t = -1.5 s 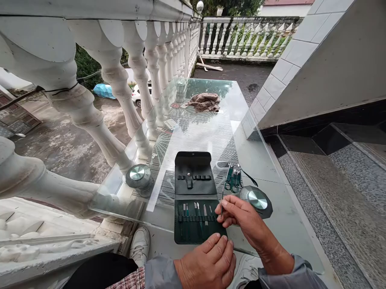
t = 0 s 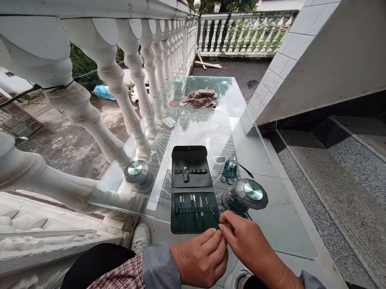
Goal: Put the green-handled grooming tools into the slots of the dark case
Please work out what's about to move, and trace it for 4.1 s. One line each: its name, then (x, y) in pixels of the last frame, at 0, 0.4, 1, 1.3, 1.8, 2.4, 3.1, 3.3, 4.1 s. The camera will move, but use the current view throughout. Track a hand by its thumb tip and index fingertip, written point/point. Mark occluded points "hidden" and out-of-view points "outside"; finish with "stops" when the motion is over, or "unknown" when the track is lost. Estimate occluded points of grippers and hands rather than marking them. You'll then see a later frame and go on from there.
thin green-handled grooming tool: (217, 218) (215, 217) (215, 221) (213, 218) (210, 215) (208, 210) stops
left hand: (224, 267)/(229, 253) (223, 265)/(227, 254) (214, 257)/(217, 244) (213, 253)/(217, 242) (212, 251)/(218, 241) (214, 251)/(217, 242) (216, 254)/(220, 242) (217, 253)/(223, 239) (218, 255)/(224, 240)
right hand: (223, 225)/(223, 230) (220, 223)/(218, 228) (223, 237)/(216, 233) (222, 233)/(216, 231) (219, 229)/(220, 229) (217, 225)/(220, 228) (249, 200)/(250, 203) (244, 207)/(245, 212) (242, 208)/(243, 213)

